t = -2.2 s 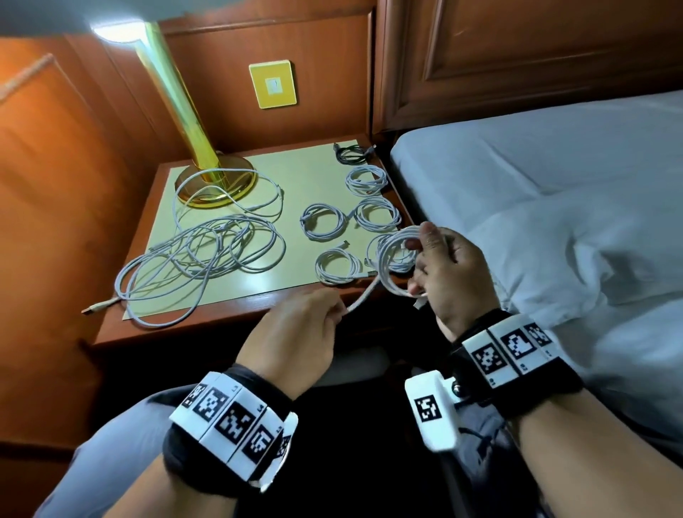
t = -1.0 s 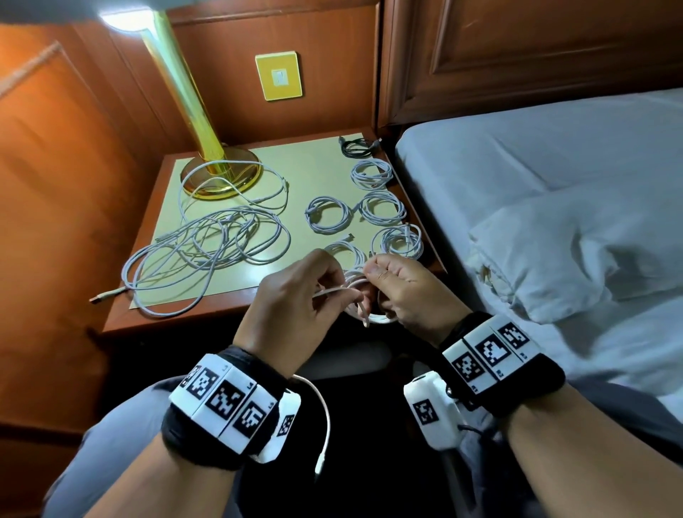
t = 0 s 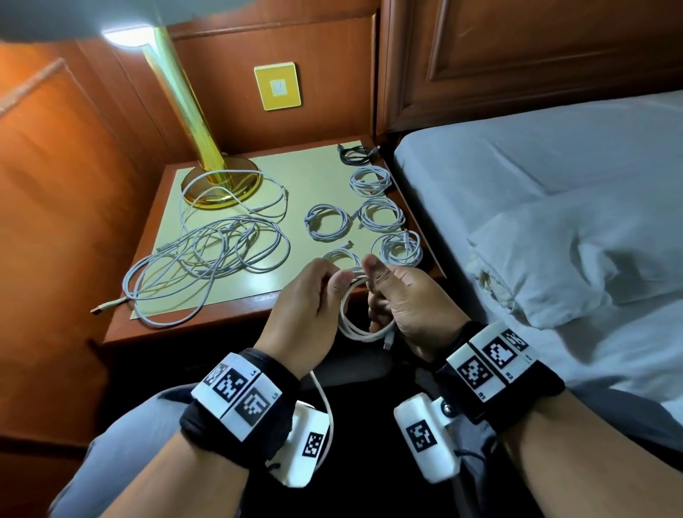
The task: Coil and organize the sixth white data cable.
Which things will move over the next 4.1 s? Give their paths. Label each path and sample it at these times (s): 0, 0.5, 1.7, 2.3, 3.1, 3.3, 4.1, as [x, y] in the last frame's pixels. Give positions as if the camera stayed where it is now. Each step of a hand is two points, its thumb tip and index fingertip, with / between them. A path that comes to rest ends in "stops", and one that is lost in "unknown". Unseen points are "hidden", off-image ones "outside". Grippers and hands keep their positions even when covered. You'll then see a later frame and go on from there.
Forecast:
coiled white data cable: [364, 308] [396, 266] [364, 291] [359, 300] [363, 304] [363, 300] [339, 261]
left hand: [344, 269]/[343, 284] [303, 290]/[324, 282] [347, 308]/[351, 311] [337, 301]/[338, 298] [352, 284]/[354, 309] [344, 271]/[356, 284] [303, 248]/[311, 271]
right hand: [369, 253]/[378, 289] [427, 223]/[427, 247] [369, 258]/[374, 286] [367, 260]/[366, 291] [361, 257]/[369, 275] [365, 253]/[374, 253] [410, 256]/[407, 245]

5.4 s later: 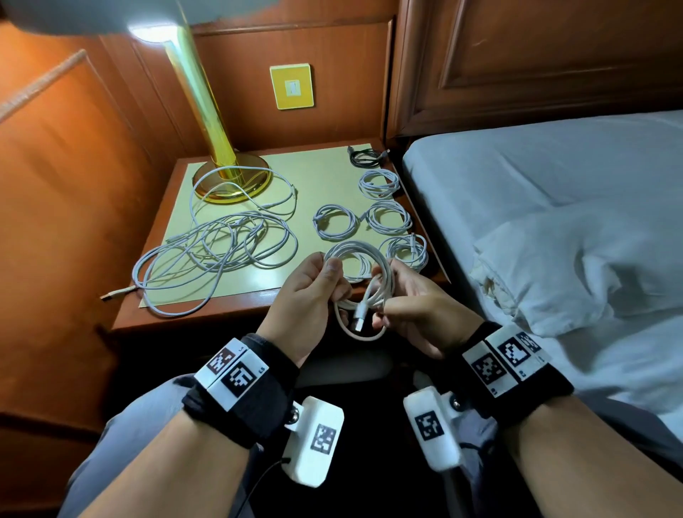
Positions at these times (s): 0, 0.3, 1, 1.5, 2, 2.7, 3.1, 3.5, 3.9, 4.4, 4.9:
coiled white data cable: [360, 282] [359, 288] [369, 305] [370, 309] [369, 303] [372, 290] [381, 286] [373, 284] [379, 284] [376, 287] [383, 298]
left hand: [338, 257]/[336, 278] [348, 261]/[342, 282] [360, 282]/[350, 300] [362, 290]/[350, 304] [361, 286]/[353, 298] [355, 279]/[356, 293] [319, 280]/[341, 281] [358, 280]/[352, 266] [367, 279]/[374, 284] [368, 284]/[361, 261] [371, 285]/[383, 278]
right hand: [378, 313]/[368, 281] [368, 257]/[361, 285] [418, 230]/[403, 225] [400, 252]/[405, 238] [378, 276]/[367, 262] [380, 273]/[367, 257] [394, 260]/[382, 250] [385, 263]/[376, 253] [391, 259]/[382, 252] [383, 263]/[378, 271] [384, 265]/[376, 275]

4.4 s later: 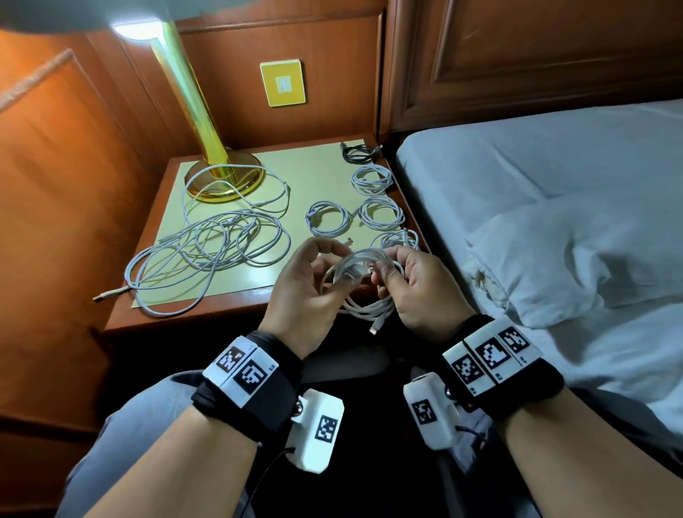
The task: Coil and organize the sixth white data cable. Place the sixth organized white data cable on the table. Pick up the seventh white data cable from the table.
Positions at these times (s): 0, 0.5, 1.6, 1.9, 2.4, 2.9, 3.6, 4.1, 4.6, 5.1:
coiled white data cable: [366, 282] [373, 293] [374, 284] [367, 288] [317, 200] [324, 179] stops
loose white data cable: [226, 214] [226, 214] [226, 214] [226, 214] [226, 214] [226, 214] [226, 214] [226, 214] [226, 214] [168, 201]
left hand: [358, 280]/[350, 256] [360, 280]/[372, 273] [360, 289]/[342, 280] [358, 291]/[349, 292] [311, 193]/[303, 206] [320, 175]/[313, 179] [193, 231]/[197, 235] [162, 263]/[159, 263] [190, 254]/[188, 251] [164, 241]/[155, 232]
right hand: [373, 258]/[368, 266] [374, 260]/[367, 270] [379, 262]/[371, 252] [369, 268]/[363, 256] [371, 208]/[367, 204] [366, 159]/[361, 161] [283, 189]/[280, 194] [211, 248]/[223, 248] [237, 246]/[238, 247] [172, 214]/[170, 213]

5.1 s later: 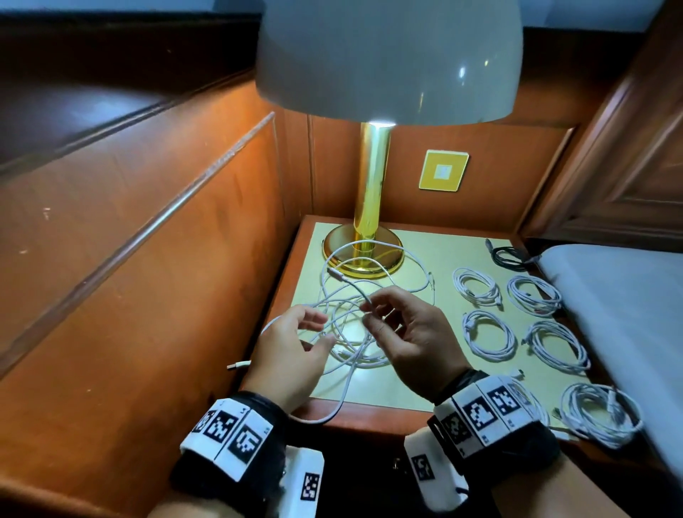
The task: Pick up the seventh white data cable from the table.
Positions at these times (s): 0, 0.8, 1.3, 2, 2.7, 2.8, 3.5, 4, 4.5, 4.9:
loose white data cable: [357, 294] [368, 303] [368, 303] [369, 296] [350, 322] [348, 321] [327, 296] [323, 298] [321, 199] [332, 166]
left hand: [333, 332]/[328, 320] [293, 356]/[286, 339] [266, 351]/[258, 352] [323, 336]/[318, 328] [322, 325]/[353, 291] [317, 324]/[349, 302] [320, 348]/[336, 359] [318, 351]/[334, 362] [335, 331]/[334, 312] [319, 318]/[326, 318]
right hand: [367, 315]/[364, 312] [380, 348]/[377, 354] [391, 352]/[397, 342] [404, 285]/[400, 282] [357, 335]/[387, 351] [352, 338]/[377, 346] [352, 265]/[333, 217] [338, 275]/[319, 248] [336, 181]/[340, 208] [363, 153]/[354, 176]

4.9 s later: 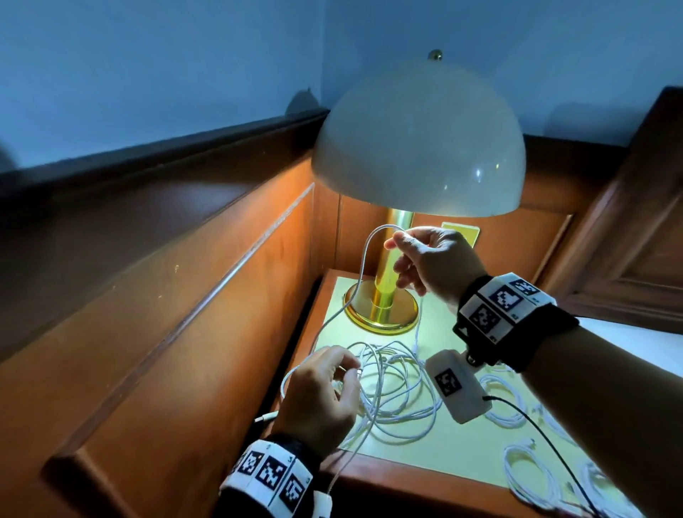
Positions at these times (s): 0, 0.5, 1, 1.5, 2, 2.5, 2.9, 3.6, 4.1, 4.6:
loose white data cable: [374, 240] [369, 246] [334, 280] [356, 259] [385, 241] [423, 233] [393, 258] [379, 310] [425, 250] [418, 265]
left hand: [351, 369]/[357, 368] [315, 351]/[319, 361] [312, 312]/[315, 314] [349, 344]/[319, 321] [348, 375]/[346, 383] [348, 358]/[331, 365] [370, 355]/[360, 327] [368, 339]/[368, 340] [366, 356]/[356, 366] [369, 360]/[361, 343]
right hand: [399, 231]/[390, 248] [399, 232]/[388, 247] [313, 335]/[311, 330] [339, 267]/[335, 276] [385, 235]/[379, 233] [428, 232]/[415, 227] [402, 249]/[389, 247] [358, 324]/[399, 341] [429, 252]/[416, 264] [425, 275]/[430, 297]

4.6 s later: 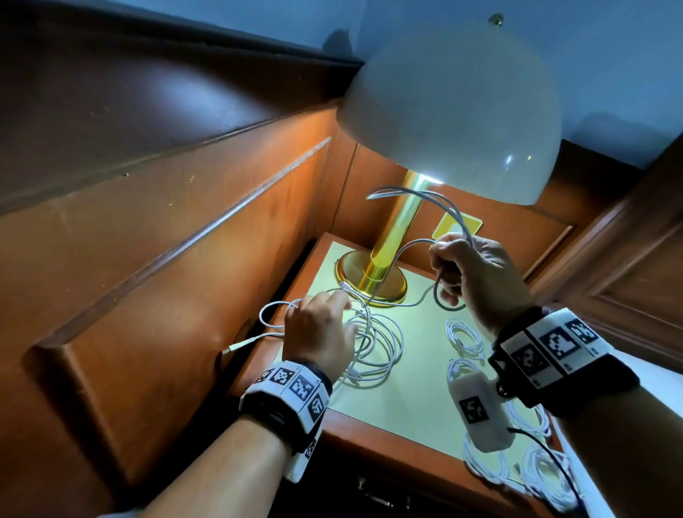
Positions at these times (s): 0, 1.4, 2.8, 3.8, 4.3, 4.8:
loose white data cable: [435, 235] [374, 248] [425, 185] [383, 249] [431, 228] [440, 240]
left hand: [358, 323]/[353, 305] [353, 263]/[356, 260] [378, 323]/[383, 289] [371, 330]/[370, 292] [377, 357]/[384, 332] [378, 355]/[380, 325]
right hand: [437, 248]/[440, 269] [373, 264]/[375, 284] [411, 199]/[397, 228] [395, 267]/[394, 277] [420, 245]/[412, 250] [432, 259]/[424, 264]

